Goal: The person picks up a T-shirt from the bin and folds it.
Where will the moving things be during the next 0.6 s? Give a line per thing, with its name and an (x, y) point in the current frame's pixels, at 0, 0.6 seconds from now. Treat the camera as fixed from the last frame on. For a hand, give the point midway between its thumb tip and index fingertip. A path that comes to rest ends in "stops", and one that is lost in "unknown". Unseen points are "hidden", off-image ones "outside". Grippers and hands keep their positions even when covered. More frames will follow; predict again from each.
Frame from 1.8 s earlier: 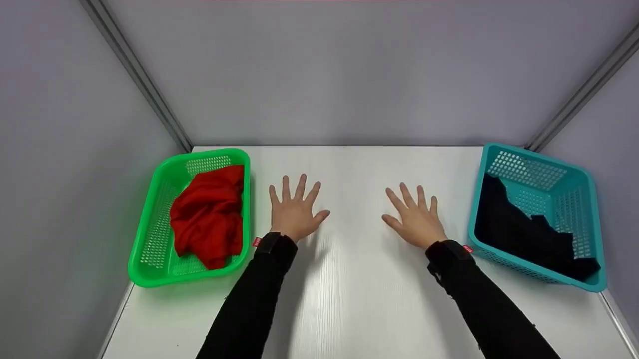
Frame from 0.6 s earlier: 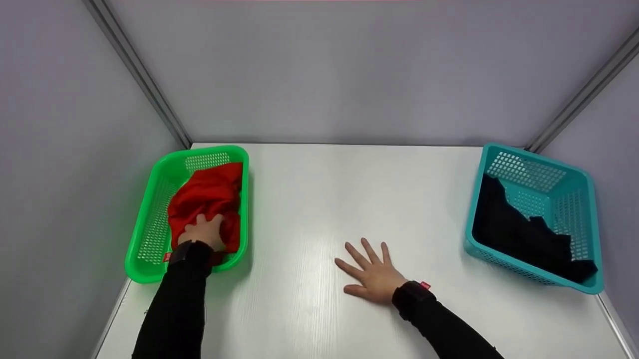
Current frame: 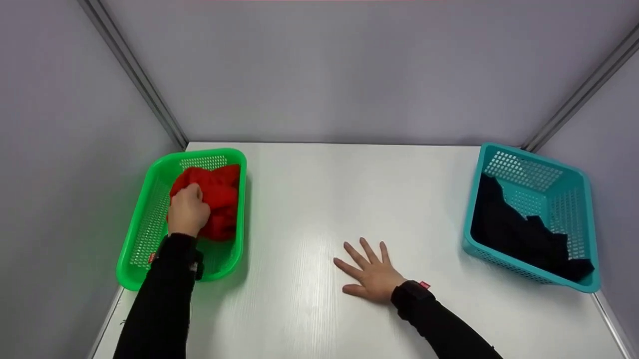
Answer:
red T-shirt: (214, 200) (278, 109)
left hand: (193, 204) (254, 132)

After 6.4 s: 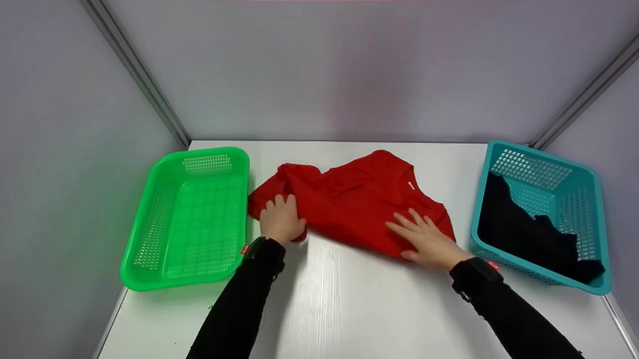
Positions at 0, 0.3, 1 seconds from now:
red T-shirt: hidden (355, 203) (364, 191)

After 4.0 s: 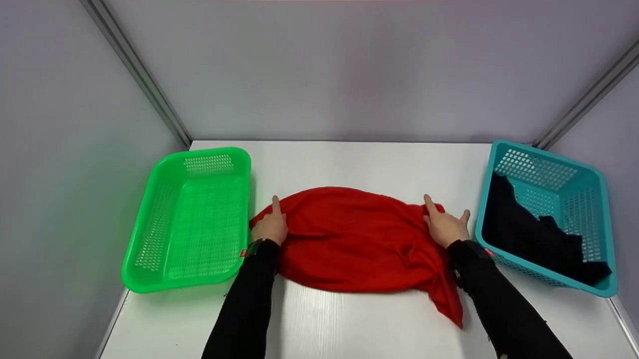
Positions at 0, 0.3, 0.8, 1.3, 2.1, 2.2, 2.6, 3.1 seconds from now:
red T-shirt: (361, 240) (363, 254) (371, 224) (377, 253) (387, 253) (388, 253) (387, 244) (376, 203)
left hand: (278, 207) (274, 219) (278, 183) (289, 241) (299, 263) (296, 265) (290, 218) unknown
right hand: (427, 208) (430, 224) (441, 186) (418, 269) (426, 202) (430, 198) (451, 178) (445, 123)

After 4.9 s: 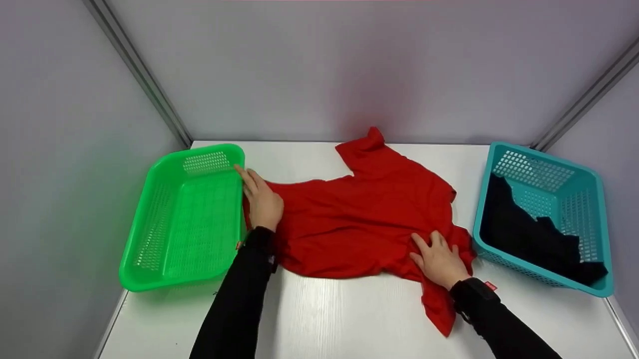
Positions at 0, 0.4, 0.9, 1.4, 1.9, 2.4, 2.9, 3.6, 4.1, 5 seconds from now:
red T-shirt: (369, 218) (372, 218) (381, 213) (366, 195) (359, 196) (357, 201) (355, 199) (355, 204) (356, 199) (366, 198)
left hand: (264, 186) (321, 236) (336, 225) (301, 201) (293, 208) (290, 215) (289, 209) (289, 203) (290, 197) (294, 228)
right hand: (412, 245) (410, 244) (418, 242) (395, 224) (397, 245) (427, 238) (448, 218) (441, 219) (456, 213) (427, 238)

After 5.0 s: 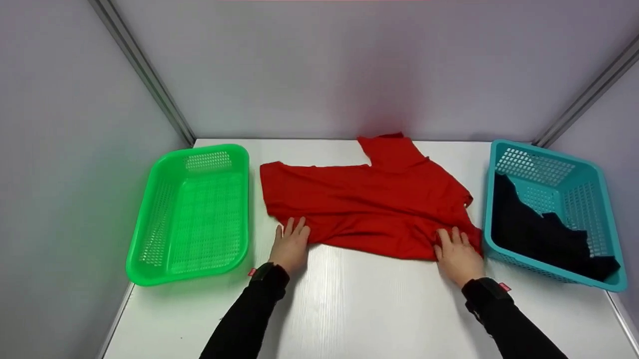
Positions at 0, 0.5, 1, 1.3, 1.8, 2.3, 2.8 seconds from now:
left hand: (300, 241) (275, 217) (254, 226) (253, 229) (260, 227) (260, 229) unknown
right hand: (436, 242) (432, 236) (483, 218) (428, 236) (427, 287) (419, 277) unknown

